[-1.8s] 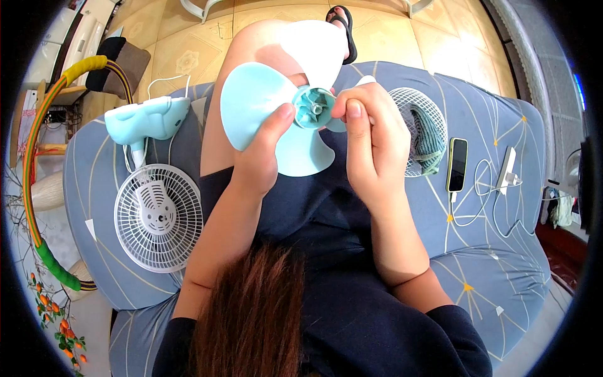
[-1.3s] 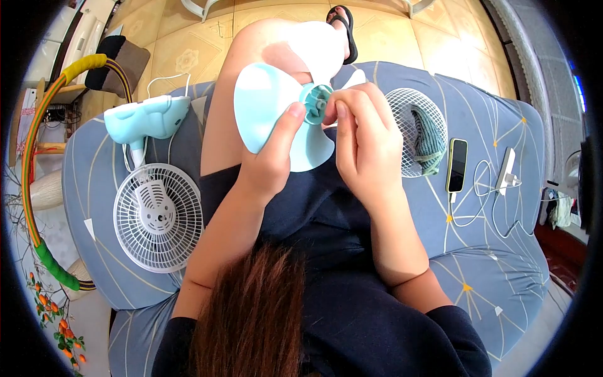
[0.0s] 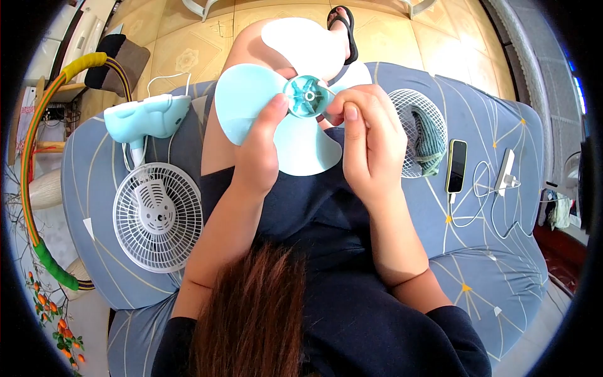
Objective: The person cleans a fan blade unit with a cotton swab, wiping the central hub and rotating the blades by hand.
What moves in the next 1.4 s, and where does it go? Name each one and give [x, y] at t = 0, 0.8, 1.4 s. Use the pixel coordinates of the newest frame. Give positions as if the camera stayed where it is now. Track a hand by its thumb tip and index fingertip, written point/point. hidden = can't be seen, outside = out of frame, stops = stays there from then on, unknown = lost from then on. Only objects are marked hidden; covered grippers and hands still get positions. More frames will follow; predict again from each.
wooden cotton swab: [336, 98] [335, 99] [356, 91]
left hand: [282, 93]/[294, 72] [269, 90]/[292, 72] [271, 89]/[287, 70]
right hand: [343, 106]/[333, 106] [340, 106]/[330, 103] [362, 97]/[343, 89]

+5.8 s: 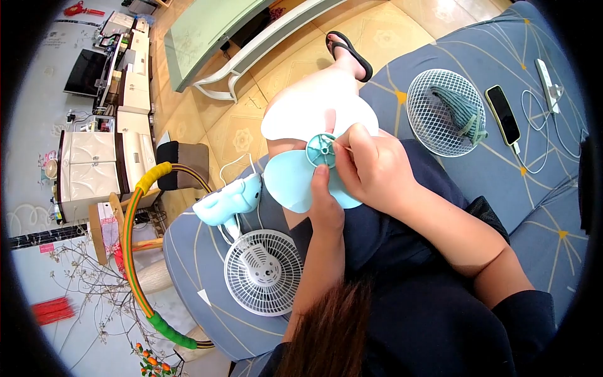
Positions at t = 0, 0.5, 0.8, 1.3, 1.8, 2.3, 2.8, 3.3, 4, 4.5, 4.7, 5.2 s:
wooden cotton swab: [348, 148] [348, 147] [349, 145] [347, 147] [351, 144] [352, 136] [352, 135] [355, 130] [355, 140] [358, 139] [355, 142] [359, 139]
right hand: [335, 149]/[345, 139] [335, 149]/[345, 138] [337, 149]/[348, 138] [336, 147]/[345, 138] [343, 146]/[353, 144] [346, 137]/[356, 137] [345, 139]/[356, 138] [348, 136]/[358, 133] [350, 143]/[357, 135] [353, 145]/[362, 140] [351, 146]/[356, 137] [355, 145]/[363, 138]

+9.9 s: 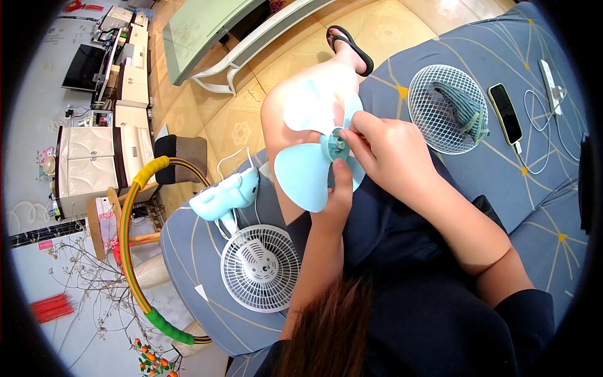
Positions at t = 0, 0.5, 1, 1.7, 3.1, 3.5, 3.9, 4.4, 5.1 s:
light blue fan blade unit: [336, 145] [332, 145] [332, 144] [332, 143] [324, 144] [328, 149] [330, 150] [335, 149] [342, 136]
wooden cotton swab: hidden [356, 130] [356, 138] [354, 138] [351, 132] [353, 135] [354, 140] [362, 142] [375, 130]
left hand: [342, 160]/[318, 136] [332, 159]/[306, 136] [332, 158]/[307, 135] [338, 157]/[314, 131] [320, 158]/[297, 133] [326, 164]/[294, 132] [335, 168]/[293, 131] [338, 165]/[303, 131] [329, 151]/[300, 122]
right hand: [346, 136]/[362, 133] [341, 129]/[357, 125] [351, 142]/[362, 134] [353, 144]/[360, 134] [344, 134]/[355, 130] [346, 138]/[355, 131] [348, 144]/[356, 140] [357, 148]/[364, 140] [366, 134]/[375, 129]

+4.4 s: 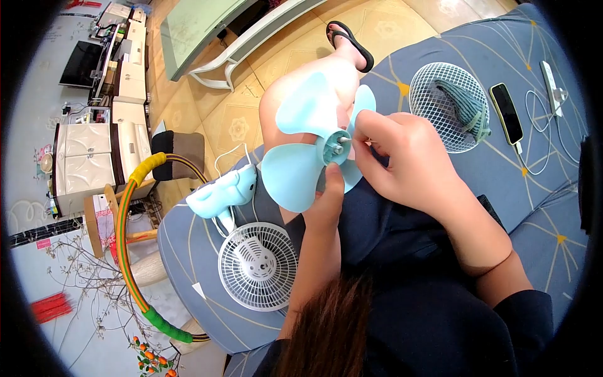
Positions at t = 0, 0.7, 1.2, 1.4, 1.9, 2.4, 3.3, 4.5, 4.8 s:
light blue fan blade unit: [335, 147] [342, 133] [372, 28] [367, 42] [350, 38] [350, 37] [344, 35] [345, 39] [343, 41]
wooden cotton swab: [364, 140] [378, 128] [443, 57] [435, 55] [399, 42] [384, 40] [405, 23] [401, 28] [394, 39]
left hand: [338, 164]/[302, 128] [328, 149]/[299, 119] [342, 30]/[356, 8] [340, 38]/[352, 17] [333, 39]/[331, 17] [340, 41]/[325, 16] [334, 46]/[325, 22] [343, 51]/[333, 26] [326, 42]/[330, 28]
right hand: [358, 146]/[366, 138] [368, 132]/[377, 128] [433, 56]/[438, 58] [428, 57]/[434, 56] [391, 43]/[396, 44] [371, 40]/[378, 40] [398, 21]/[404, 29] [389, 28]/[399, 34] [384, 39]/[391, 39]

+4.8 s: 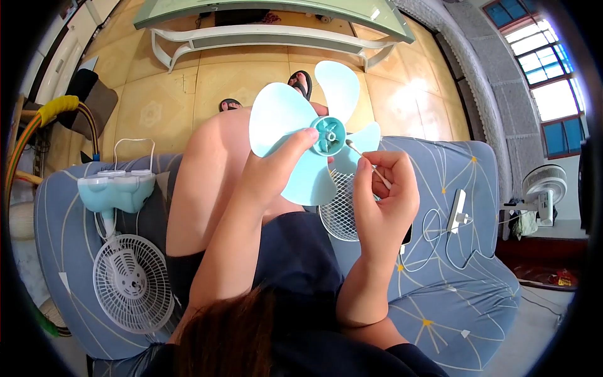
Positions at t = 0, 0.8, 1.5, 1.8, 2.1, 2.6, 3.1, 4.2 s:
light blue fan blade unit: [327, 136] [333, 147] stops
wooden cotton swab: [369, 165] [354, 168] [344, 168] [341, 167] [339, 168] [341, 169] [346, 167] [362, 154]
left hand: [315, 130]/[322, 113] [322, 149]/[329, 122] [325, 149]/[327, 121] [324, 146]/[327, 119] [323, 149]/[328, 122] [323, 154]/[333, 128] [328, 153]/[332, 125] [327, 146]/[329, 117]
right hand: [361, 160]/[367, 163] [341, 167]/[347, 166] [342, 166]/[344, 170] [340, 165]/[346, 181] [337, 164]/[343, 184] [338, 168]/[343, 188] [344, 163]/[350, 183] [353, 155]/[356, 150]

